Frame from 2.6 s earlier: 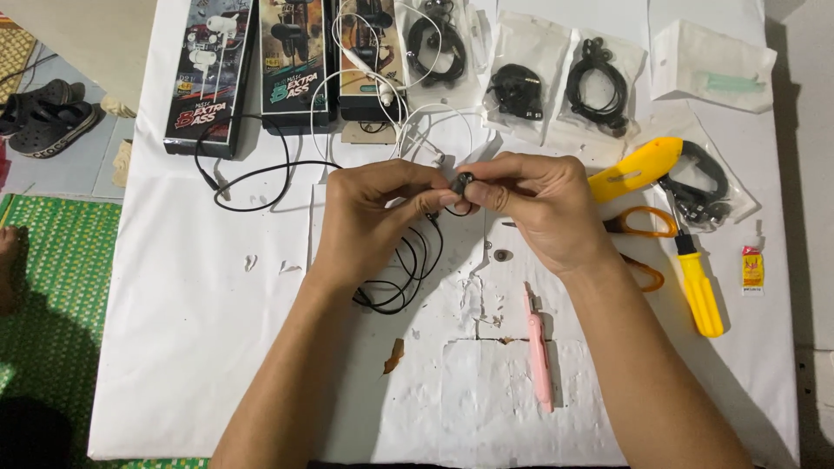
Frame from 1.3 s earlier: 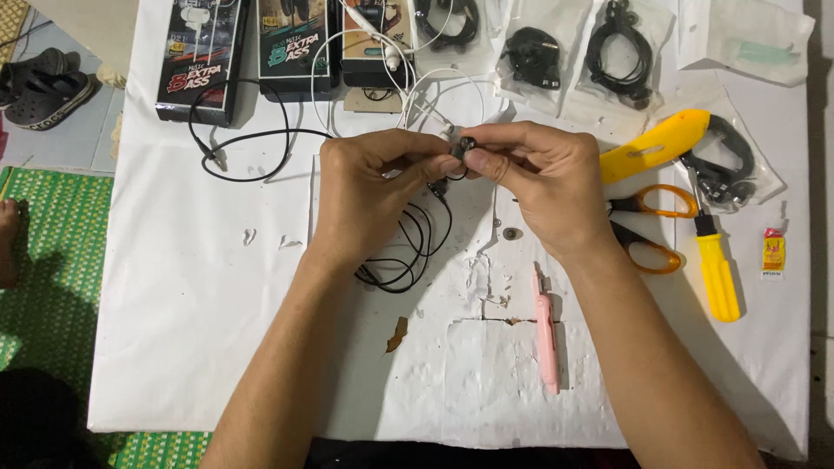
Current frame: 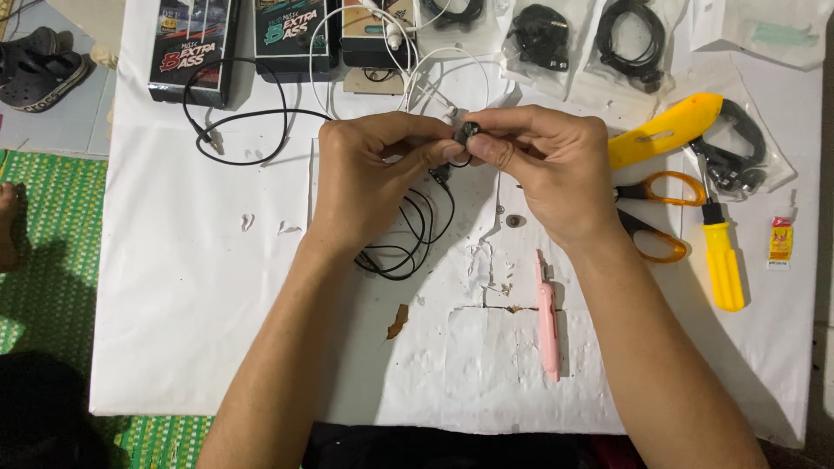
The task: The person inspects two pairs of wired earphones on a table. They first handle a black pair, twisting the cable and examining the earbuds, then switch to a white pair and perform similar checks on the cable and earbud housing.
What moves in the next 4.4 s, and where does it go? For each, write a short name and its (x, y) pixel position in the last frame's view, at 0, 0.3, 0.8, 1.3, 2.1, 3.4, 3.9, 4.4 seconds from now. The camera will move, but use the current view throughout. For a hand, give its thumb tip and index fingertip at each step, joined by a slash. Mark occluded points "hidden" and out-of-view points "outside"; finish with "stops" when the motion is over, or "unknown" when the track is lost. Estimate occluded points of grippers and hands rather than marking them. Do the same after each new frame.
black wired earphones: (420, 215) (420, 215) (412, 212) (406, 209) (379, 238) (61, 121) outside (157, 0)
left hand: (452, 144)/(451, 134) (455, 144)/(454, 135) (459, 165)/(451, 149) (458, 156)/(449, 139) (452, 134)/(450, 115) (112, 12)/outside outside (155, 2)/outside
right hand: (474, 136)/(473, 118) (475, 137)/(474, 119) (472, 153)/(471, 132) (477, 148)/(477, 126) (476, 131)/(468, 104) (253, 33)/outside outside (394, 12)/(390, 2)

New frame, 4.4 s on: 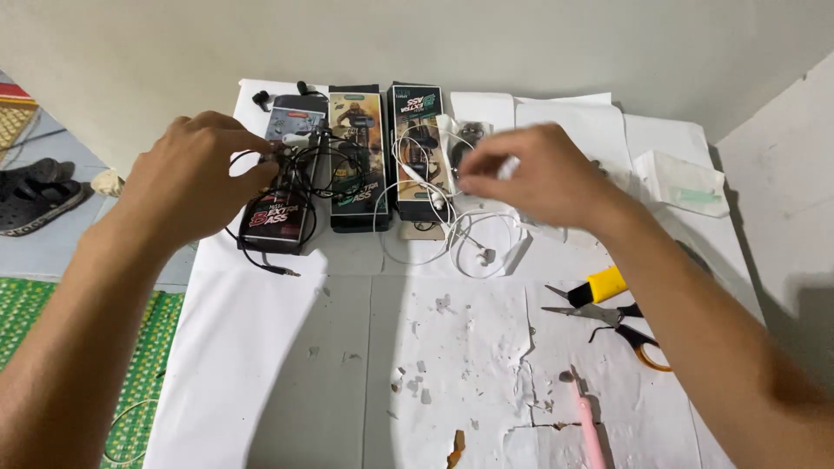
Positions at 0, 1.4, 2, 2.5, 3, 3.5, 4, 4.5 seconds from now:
white wired earphones: (446, 224) (503, 266) (526, 277) (526, 277) (526, 277) (526, 277) (526, 277) (538, 286)
pink craft knife: (586, 423) (586, 423) (586, 423) (586, 423) (591, 416) (595, 409) (600, 401) (651, 424)
left hand: (268, 167)/(267, 157) (430, 263)/(423, 257) (460, 325)/(464, 302) (464, 346)/(478, 333) (472, 341)/(481, 333) (458, 330)/(459, 320) (513, 419)/(511, 385) (542, 392)/(559, 385)
right hand: (466, 190)/(462, 183) (520, 311)/(511, 264) (496, 377)/(474, 359) (655, 402)/(659, 385) (582, 380)/(587, 372) (493, 327)/(485, 319) (593, 433)/(612, 397) (674, 437)/(642, 403)

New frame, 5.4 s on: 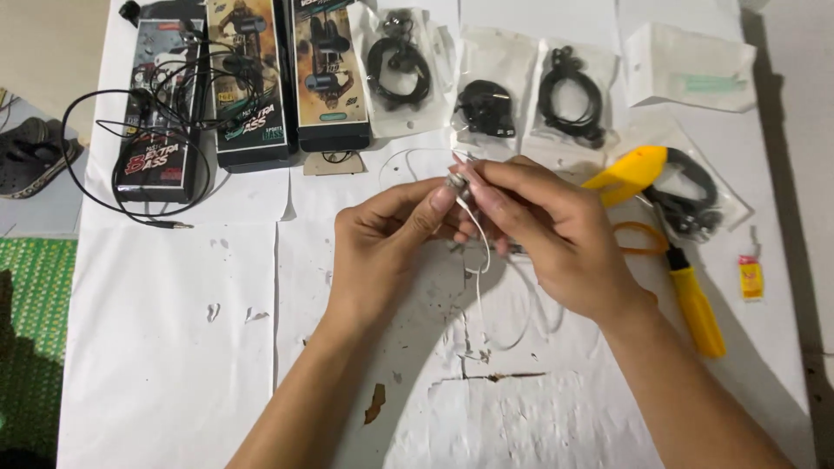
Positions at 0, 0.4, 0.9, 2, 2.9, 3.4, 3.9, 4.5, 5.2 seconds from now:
white wired earphones: (482, 261) (478, 259) (473, 271) (465, 273) (469, 277) (461, 280) (460, 276) (471, 275) (460, 272)
pink craft knife: (474, 182) (469, 195) (471, 201) (462, 214) (474, 206) (467, 206) (484, 189) (485, 202) (469, 210)
left hand: (445, 202)/(462, 186) (448, 212)/(443, 176) (458, 220)/(451, 191) (456, 226)/(446, 191) (461, 232)/(463, 197) (441, 214)/(457, 191) (440, 212)/(457, 183) (462, 220)/(460, 181) (438, 215)/(460, 179)
right hand: (486, 201)/(456, 166) (478, 216)/(455, 171) (479, 226)/(465, 169) (470, 236)/(455, 190) (481, 222)/(464, 190) (471, 226)/(454, 190) (493, 211)/(471, 171) (496, 221)/(474, 187) (480, 231)/(467, 198)

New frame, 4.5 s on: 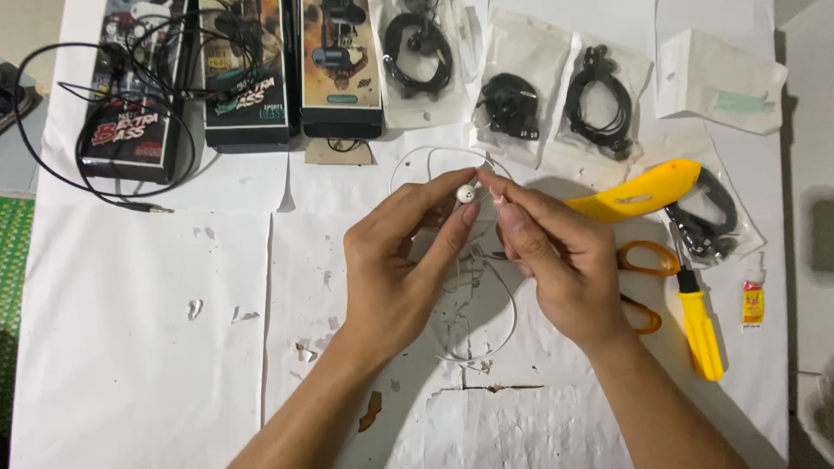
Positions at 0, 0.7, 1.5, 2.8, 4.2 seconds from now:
white wired earphones: (469, 274) (457, 268) (460, 268) (464, 272) (443, 267)
pink craft knife: (496, 198) (478, 205) (466, 210) (477, 202) (474, 196)
left hand: (474, 219)/(475, 174) (446, 210)/(474, 171) (446, 201)/(459, 188) (447, 201)/(472, 182) (431, 195)/(452, 167)
right hand: (508, 221)/(486, 180) (488, 230)/(477, 192) (466, 224)/(462, 196) (482, 220)/(463, 210) (481, 218)/(463, 206)

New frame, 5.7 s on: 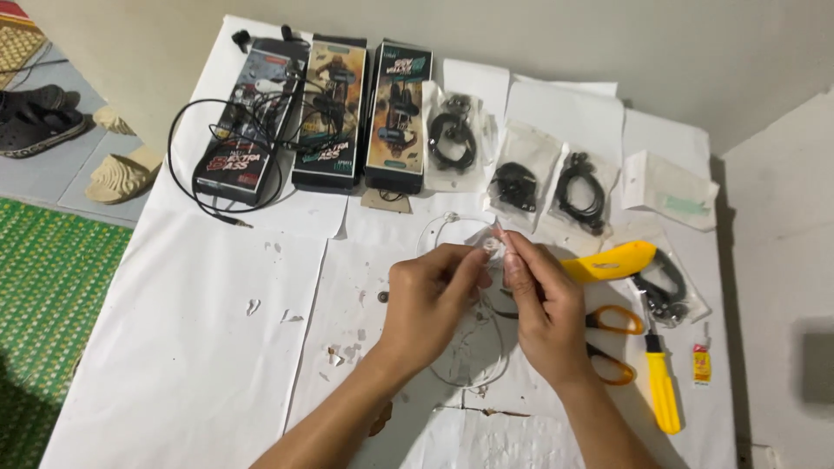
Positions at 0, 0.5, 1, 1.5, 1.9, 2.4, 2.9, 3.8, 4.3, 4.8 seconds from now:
white wired earphones: (474, 313) (462, 289) (466, 298) (445, 297) (444, 294) (445, 281) (468, 293) stops
pink craft knife: (506, 248) (497, 253) (535, 264) (503, 322) (507, 303) (574, 337) (540, 338) (524, 340) (522, 340) (518, 338)
left hand: (480, 258)/(489, 264) (451, 226)/(458, 197) (431, 223)/(439, 209) (357, 235)/(349, 208) (376, 286)/(381, 261) (516, 354)/(516, 318) (506, 334)/(515, 319) (509, 341)/(514, 309) (505, 339)/(509, 310) (516, 351)/(512, 315)
right hand: (511, 260)/(495, 231) (505, 266)/(499, 221) (540, 273)/(531, 253) (481, 320)/(478, 291) (459, 294)/(474, 274) (537, 324)/(525, 311) (538, 360)/(534, 309) (522, 357)/(523, 313) stops

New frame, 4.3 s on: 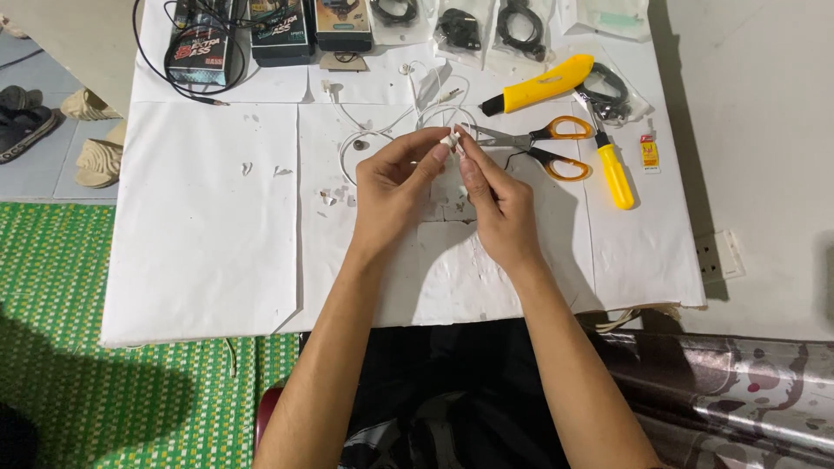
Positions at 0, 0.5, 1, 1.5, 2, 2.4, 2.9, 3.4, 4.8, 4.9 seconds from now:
pink craft knife: (460, 150) (460, 155) (458, 158) (456, 162) (458, 161) (461, 158) (471, 169) (449, 160) stops
left hand: (447, 151)/(446, 131) (456, 157)/(449, 134) (452, 158)/(444, 135) (445, 161)/(440, 145) (450, 165)/(443, 158) (454, 168)/(448, 160) (437, 152)/(440, 126) (438, 158)/(436, 133) (441, 165)/(446, 143) (437, 168)/(439, 145)
right hand: (463, 164)/(456, 130) (465, 168)/(455, 136) (461, 171)/(451, 137) (457, 170)/(440, 133) (458, 170)/(442, 146) (466, 161)/(453, 145) (455, 181)/(454, 151) (451, 164)/(440, 183) (457, 166)/(441, 141) (453, 170)/(438, 142)

